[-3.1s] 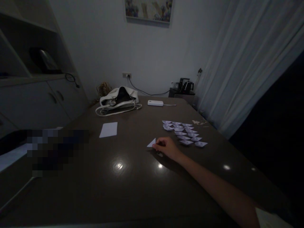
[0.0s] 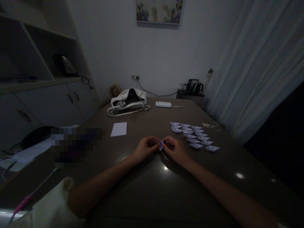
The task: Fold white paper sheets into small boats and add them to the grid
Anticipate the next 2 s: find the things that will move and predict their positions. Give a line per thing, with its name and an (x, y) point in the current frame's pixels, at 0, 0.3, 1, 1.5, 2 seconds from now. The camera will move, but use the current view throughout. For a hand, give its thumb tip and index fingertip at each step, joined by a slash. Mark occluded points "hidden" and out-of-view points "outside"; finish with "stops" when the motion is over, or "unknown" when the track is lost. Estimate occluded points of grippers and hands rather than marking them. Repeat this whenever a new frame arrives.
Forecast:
left hand: (163, 145)/(162, 143) (162, 143)/(161, 141) (161, 142)/(160, 141) (162, 144)/(155, 141) (161, 143)/(158, 141)
right hand: (162, 145)/(162, 144) (162, 144)/(161, 142) (163, 143)/(161, 143) (160, 146)/(161, 146) (160, 147)/(163, 152)

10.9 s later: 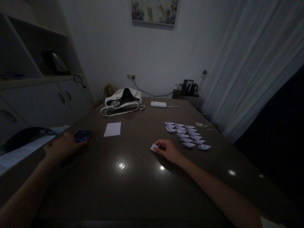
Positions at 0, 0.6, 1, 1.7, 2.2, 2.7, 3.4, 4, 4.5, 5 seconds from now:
right hand: (154, 150)/(153, 149) (154, 149)/(153, 148) (153, 149)/(153, 147) (154, 147)/(155, 148) (155, 147)/(155, 147) (157, 145)/(157, 146) (158, 144)/(156, 142) (155, 145)/(154, 144) (154, 145)/(154, 146) (152, 150)/(151, 146)

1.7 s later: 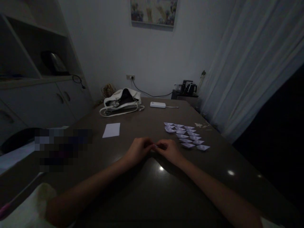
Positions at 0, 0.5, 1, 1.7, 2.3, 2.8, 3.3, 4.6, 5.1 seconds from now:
white folded paper boat: (153, 149) (152, 149) (152, 147) (153, 145) (153, 147) (153, 149) (151, 147) (152, 143) (153, 142)
left hand: (155, 146)/(154, 148) (153, 148)/(153, 150) (152, 146)/(151, 147) (152, 143)/(149, 144) (155, 147)/(154, 144) (151, 147)/(153, 147) (151, 144)/(149, 145) (153, 146)/(153, 141) (152, 143)/(151, 145)
right hand: (153, 148)/(154, 149) (154, 147)/(154, 148) (156, 146)/(156, 146) (157, 145)/(155, 143) (154, 146)/(153, 145) (153, 146)/(153, 147) (151, 151)/(150, 147) (154, 144)/(155, 140) (155, 143)/(157, 147)

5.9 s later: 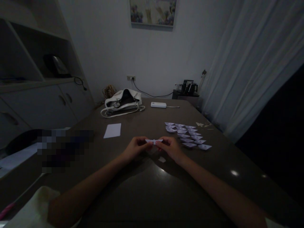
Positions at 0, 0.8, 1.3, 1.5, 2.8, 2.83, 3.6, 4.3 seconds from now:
right hand: (155, 142)/(156, 145) (155, 142)/(155, 145) (159, 137)/(156, 143) (159, 136)/(155, 143) (154, 143)/(156, 147) (154, 143)/(156, 147) (155, 142)/(155, 144) (154, 145)/(155, 147)

